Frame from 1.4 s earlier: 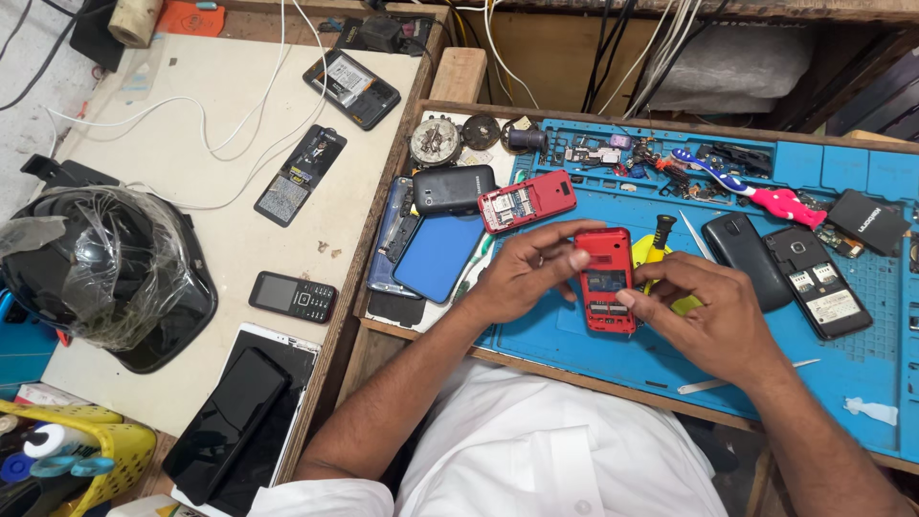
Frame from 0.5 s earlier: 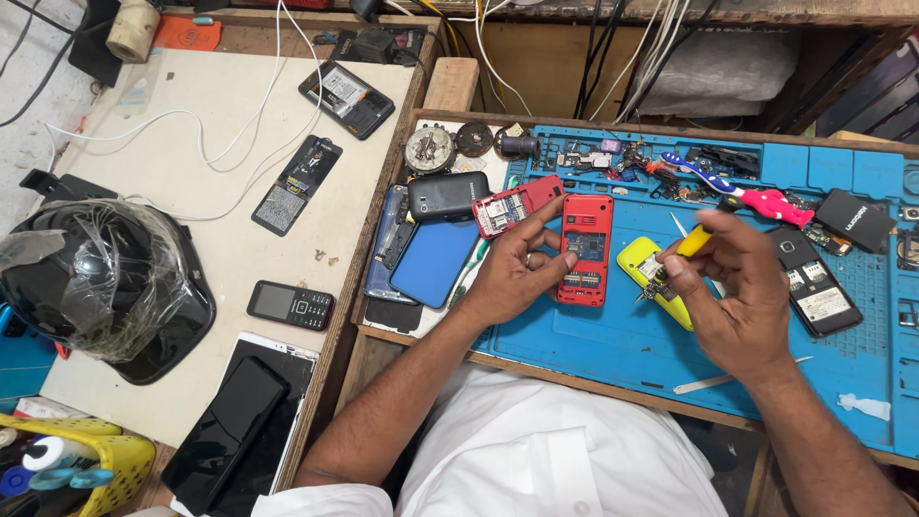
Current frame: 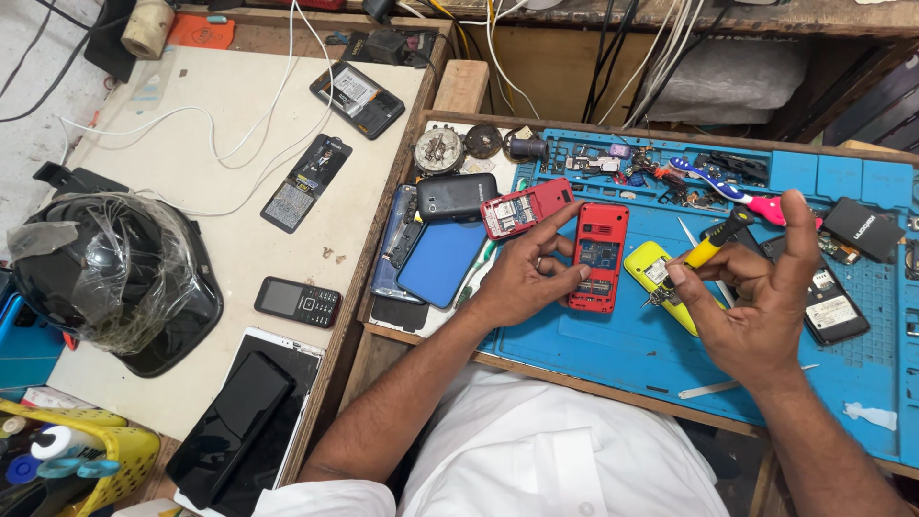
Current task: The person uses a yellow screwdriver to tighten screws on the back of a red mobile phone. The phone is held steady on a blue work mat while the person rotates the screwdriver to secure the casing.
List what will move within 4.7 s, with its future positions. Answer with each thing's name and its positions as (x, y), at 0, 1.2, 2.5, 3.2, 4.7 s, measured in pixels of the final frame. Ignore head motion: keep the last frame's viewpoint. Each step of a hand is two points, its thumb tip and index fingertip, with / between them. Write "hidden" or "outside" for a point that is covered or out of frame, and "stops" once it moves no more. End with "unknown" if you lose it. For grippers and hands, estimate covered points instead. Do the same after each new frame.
yellow and black screwdriver: (701, 254) (696, 259) (691, 263) (686, 263) (679, 269)
right hand: (680, 272)/(788, 200) (674, 277)/(741, 206) (669, 280)/(731, 207) (666, 281)/(720, 209) (659, 286)/(708, 217)

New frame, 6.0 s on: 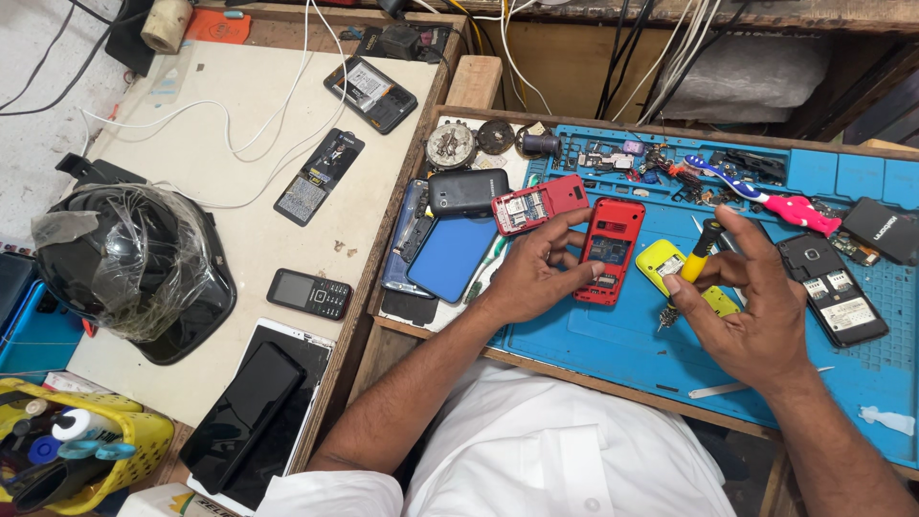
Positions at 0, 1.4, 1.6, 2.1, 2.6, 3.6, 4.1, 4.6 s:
red mobile phone with open back: (607, 251) (597, 238) (597, 236) (597, 238) (598, 239) (598, 251) (614, 273) (611, 274)
yellow and black screwdriver: (692, 269) (691, 269) (691, 270) (690, 272) (689, 272) (755, 255) (772, 253) (762, 262)
left hand: (596, 270)/(592, 211) (589, 252)/(593, 212) (589, 251)/(593, 216) (588, 249)/(593, 224) (593, 255)/(593, 226) (596, 251)/(602, 217) (610, 277)/(621, 225) (605, 280)/(615, 224)
right hand: (673, 284)/(725, 212) (672, 285)/(721, 212) (673, 287)/(719, 213) (671, 289)/(717, 215) (671, 290)/(714, 215) (717, 260)/(811, 219) (734, 256)/(832, 234) (724, 266)/(813, 241)

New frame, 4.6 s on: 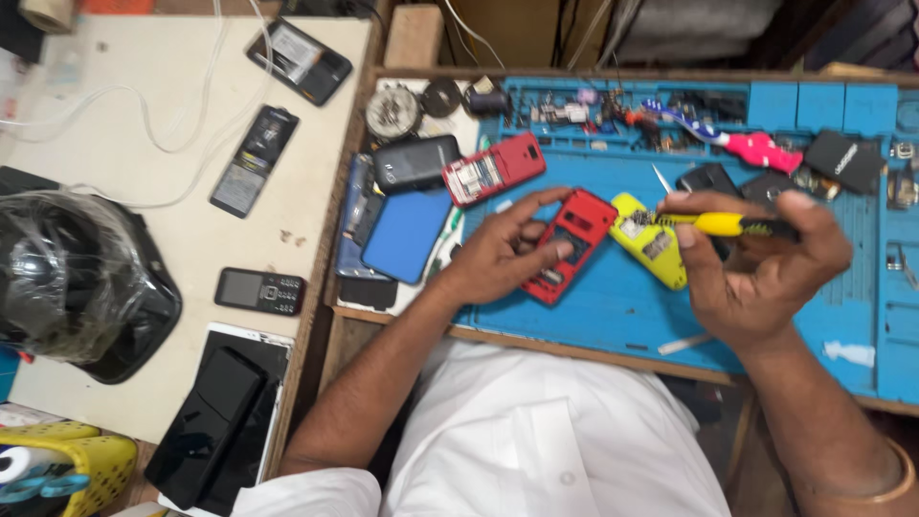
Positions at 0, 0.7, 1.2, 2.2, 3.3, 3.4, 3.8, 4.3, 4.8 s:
red mobile phone with open back: (569, 246) (561, 263) (569, 262) (564, 267) (570, 261) stops
yellow and black screwdriver: (718, 224) (674, 227) (673, 216) (631, 213) (632, 205) (634, 204) (643, 202) (631, 202) (631, 202)
left hand: (562, 253)/(569, 191) (563, 273)/(573, 198) (576, 263)/(575, 191) (565, 262)/(573, 212) (584, 302)/(568, 221) (581, 299)/(567, 221) stops
right hand: (680, 230)/(769, 198) (649, 236)/(719, 200) (649, 230)/(728, 197) (614, 218)/(659, 193) (621, 220)/(656, 170) (622, 222)/(658, 168) (629, 215)/(673, 168) (619, 222)/(651, 172) (622, 221)/(653, 167)

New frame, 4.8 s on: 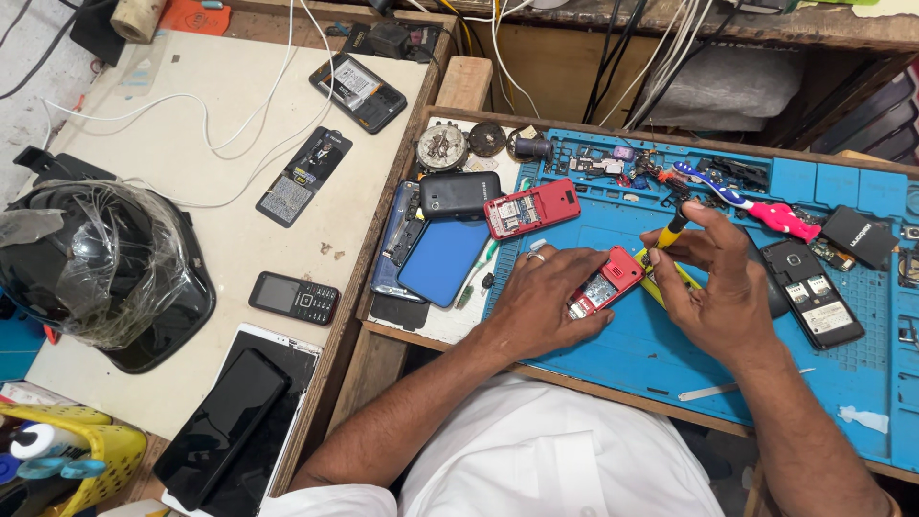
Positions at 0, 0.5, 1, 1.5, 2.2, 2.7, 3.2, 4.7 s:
red mobile phone with open back: (600, 289) (587, 273) (589, 281) stops
yellow and black screwdriver: (666, 238) (688, 230) (670, 230) (665, 234) (656, 236) stops
left hand: (606, 321)/(602, 253) (588, 306)/(606, 240) (610, 314)/(614, 239) (607, 318)/(612, 246) stops
right hand: (654, 256)/(691, 209) (672, 244)/(725, 207) (655, 248)/(701, 201) (650, 256)/(698, 205) (641, 265)/(683, 209) (641, 264)/(682, 211) (638, 266)/(677, 210) (635, 268)/(682, 209)

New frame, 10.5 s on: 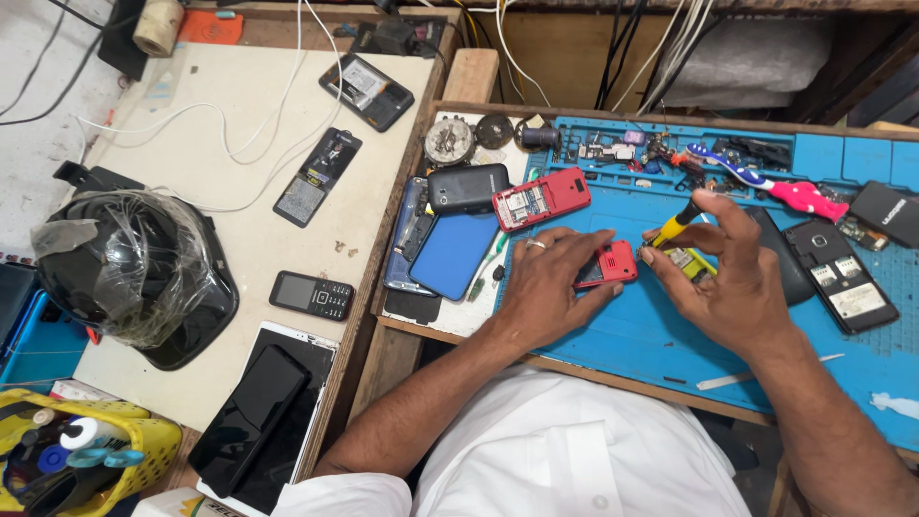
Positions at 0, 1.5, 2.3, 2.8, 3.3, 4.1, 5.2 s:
yellow and black screwdriver: (671, 228) (673, 227) (651, 254) stops
right hand: (648, 260)/(702, 199) (652, 260)/(704, 191) (640, 280)/(669, 224) (640, 280)/(668, 222) stops

